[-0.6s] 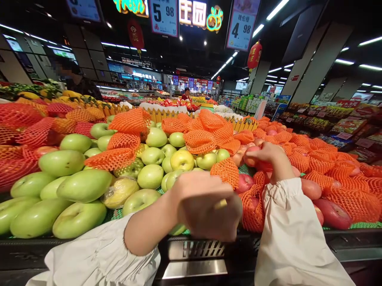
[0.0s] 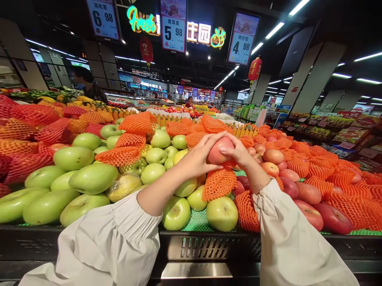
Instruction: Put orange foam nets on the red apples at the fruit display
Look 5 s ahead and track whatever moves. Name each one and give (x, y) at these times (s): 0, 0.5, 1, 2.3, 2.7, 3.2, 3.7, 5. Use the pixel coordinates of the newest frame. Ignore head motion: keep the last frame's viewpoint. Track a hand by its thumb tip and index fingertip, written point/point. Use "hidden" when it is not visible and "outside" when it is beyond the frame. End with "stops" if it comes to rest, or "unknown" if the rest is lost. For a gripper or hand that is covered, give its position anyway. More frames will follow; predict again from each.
red apple: (221, 150) (203, 137) (196, 131) (200, 135) (208, 141) (203, 139) hidden (209, 140)
orange foam net: (230, 148) (229, 145) (229, 143) (221, 140) (224, 145) (215, 140) (212, 137) (213, 140)
left hand: (222, 165)/(228, 134) (219, 146)/(204, 131) (204, 128)/(203, 128) (209, 125)/(197, 126) (226, 156)/(209, 131) (214, 134)/(204, 126) unknown
right hand: (219, 148)/(218, 138) (226, 142)/(230, 138) (230, 135)/(230, 135) (209, 158)/(210, 138) (210, 160)/(210, 146) (215, 148)/(216, 145) (213, 149)/(221, 146) (212, 155)/(219, 128)

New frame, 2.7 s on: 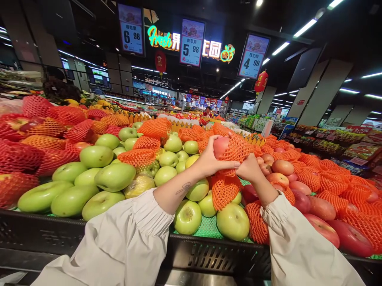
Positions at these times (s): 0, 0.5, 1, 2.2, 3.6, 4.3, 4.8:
red apple: (222, 148) (218, 146) hidden (222, 148) (228, 152) (233, 150) (260, 163)
orange foam net: (235, 153) (226, 148) (223, 145) (224, 148) (229, 152) (232, 150) (259, 162)
left hand: (240, 164)/(223, 139) (230, 142)/(218, 134) unknown
right hand: (222, 167)/(223, 153) (228, 155)/(229, 153) (226, 156)/(234, 154) (225, 162)/(232, 137) (223, 171)/(240, 138) (226, 169)/(237, 134) (256, 168)/(263, 153)

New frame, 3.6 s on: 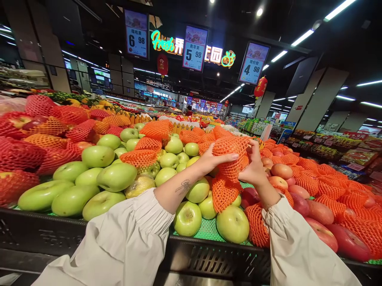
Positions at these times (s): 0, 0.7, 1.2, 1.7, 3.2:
red apple: (229, 155) (234, 153) (259, 166) (258, 173) hidden
orange foam net: (230, 155) (236, 153) (259, 166) (258, 173) (253, 167)
right hand: (224, 173)/(241, 141) (226, 171)/(238, 137) (255, 172)/(263, 157) (263, 186)/(256, 162) unknown

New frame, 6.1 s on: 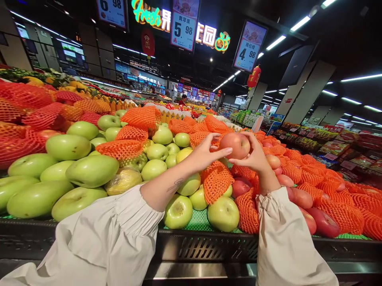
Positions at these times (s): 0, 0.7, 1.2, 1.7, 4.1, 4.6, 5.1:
red apple: (235, 146) (201, 128) (210, 136) (211, 138) (222, 152) (227, 150) (219, 139)
orange foam net: (217, 182) (217, 182) (238, 158) (232, 148) hidden hidden (237, 144)
left hand: (233, 150)/(223, 138) (208, 121)/(200, 121) (224, 143)/(205, 132) (223, 138)/(210, 134) (223, 166)/(227, 141) (233, 167)/(229, 136) (230, 146)/(217, 137)
right hand: (228, 161)/(238, 136) (218, 185)/(208, 166) (232, 143)/(238, 142) (239, 140)/(247, 145) unknown

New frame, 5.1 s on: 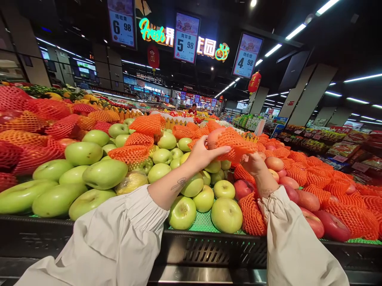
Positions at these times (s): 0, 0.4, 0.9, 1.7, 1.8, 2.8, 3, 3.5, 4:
red apple: (220, 142) (222, 142) (229, 151) (276, 151) (274, 152) (260, 161) hidden hidden hidden
orange foam net: (236, 146) (228, 142) (230, 151) (276, 149) (274, 150) (260, 160) hidden hidden hidden
orange foam net: hidden hidden hidden (238, 158) (238, 158) (238, 158) (238, 158) (242, 146) (229, 146)
left hand: (231, 148)/(218, 140) (226, 140)/(218, 143) (234, 154)/(222, 147) (227, 142)/(225, 151) (227, 142)/(225, 150) (227, 148)/(224, 147) (227, 148)/(224, 148) (229, 153)/(226, 152) (226, 157)/(218, 146)

